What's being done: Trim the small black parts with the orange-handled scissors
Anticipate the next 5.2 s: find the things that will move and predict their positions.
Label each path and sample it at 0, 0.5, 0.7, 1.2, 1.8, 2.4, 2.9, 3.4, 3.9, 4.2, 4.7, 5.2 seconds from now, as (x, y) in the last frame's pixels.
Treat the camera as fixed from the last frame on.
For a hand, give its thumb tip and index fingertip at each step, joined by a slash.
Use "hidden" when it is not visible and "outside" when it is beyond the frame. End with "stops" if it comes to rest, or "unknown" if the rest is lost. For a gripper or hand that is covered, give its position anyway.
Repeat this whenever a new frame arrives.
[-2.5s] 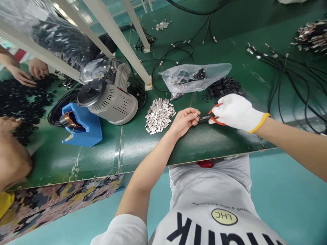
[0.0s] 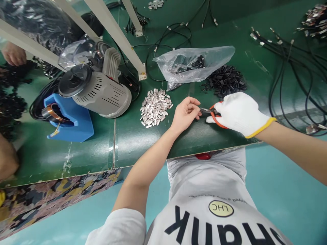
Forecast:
orange-handled scissors: (213, 113) (212, 111) (212, 114) (221, 105) (214, 111) (214, 112) (213, 110) (211, 110) (212, 112) (213, 112) (212, 112) (212, 106)
small black and metal connector: (200, 110) (200, 108) (200, 111) (200, 105) (200, 106) (201, 107) (202, 106) (200, 107) (201, 108) (201, 109) (202, 108) (195, 101)
left hand: (202, 109)/(199, 105) (201, 109)/(198, 105) (199, 110)/(198, 106) (200, 105)/(198, 104) (202, 107)/(198, 105) (200, 108)/(200, 108) (203, 108)/(199, 104) (200, 108)/(197, 107) (200, 108)/(199, 107) (200, 108)/(199, 107) (199, 108)/(200, 108) (195, 101)/(192, 99)
right hand: (210, 119)/(223, 112) (210, 116)/(224, 113) (209, 118)/(220, 114) (215, 111)/(230, 103) (209, 119)/(222, 114) (209, 119)/(224, 116) (209, 116)/(224, 115) (208, 117)/(221, 112) (207, 119)/(223, 116) (208, 118)/(225, 115) (209, 115)/(223, 117) (205, 114)/(223, 111)

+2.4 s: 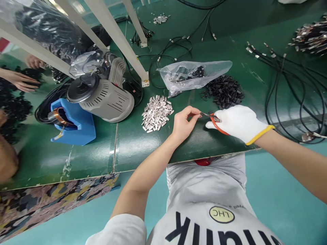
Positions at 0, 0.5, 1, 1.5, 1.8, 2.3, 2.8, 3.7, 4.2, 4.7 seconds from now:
orange-handled scissors: (213, 118) (212, 117) (210, 117) (211, 119) (212, 118) (211, 119) (211, 113) (206, 113) (209, 113) (212, 113)
small black and metal connector: (201, 114) (201, 113) (200, 114) (200, 115) (201, 115) (201, 115) (195, 108) (191, 109) stops
left hand: (200, 115)/(199, 115) (202, 115)/(199, 111) (200, 115)/(197, 114) (199, 115)/(199, 114) (199, 115)/(199, 114) (199, 115)/(199, 115) (195, 109)/(193, 107) (191, 108)/(190, 106) stops
right hand: (208, 125)/(222, 123) (208, 122)/(223, 121) (207, 124)/(220, 119) (206, 126)/(221, 123) (208, 124)/(223, 122) (208, 121)/(222, 124) (204, 120)/(221, 118) (203, 117)/(217, 114) unknown

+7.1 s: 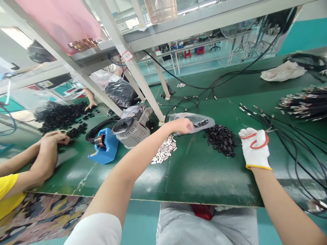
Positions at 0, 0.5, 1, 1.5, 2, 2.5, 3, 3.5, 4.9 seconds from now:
orange-handled scissors: (262, 135) (257, 134) (254, 133) (253, 135) stops
right hand: (263, 132)/(251, 130) (255, 131)/(246, 130) (251, 130)/(242, 131) stops

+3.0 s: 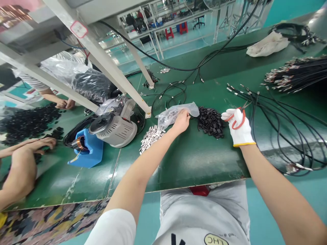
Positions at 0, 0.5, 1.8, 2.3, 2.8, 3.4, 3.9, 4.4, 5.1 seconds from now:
orange-handled scissors: (240, 114) (240, 113) (239, 115) (240, 115) (240, 115) (242, 116) hidden hidden (200, 150)
left hand: (189, 117)/(190, 117) (198, 111)/(198, 113) (171, 111)/(173, 107) (174, 113)/(174, 114) (192, 130)/(191, 133) (194, 141)/(194, 142) (181, 132)/(182, 133) (189, 148)/(189, 144) (188, 143)/(187, 142)

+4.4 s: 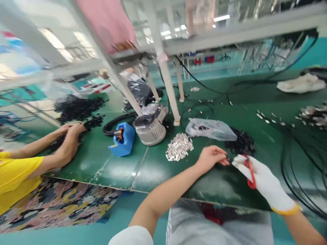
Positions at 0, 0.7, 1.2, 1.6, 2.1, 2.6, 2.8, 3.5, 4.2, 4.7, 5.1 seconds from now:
left hand: (230, 158)/(226, 156) (225, 154)/(222, 154) stops

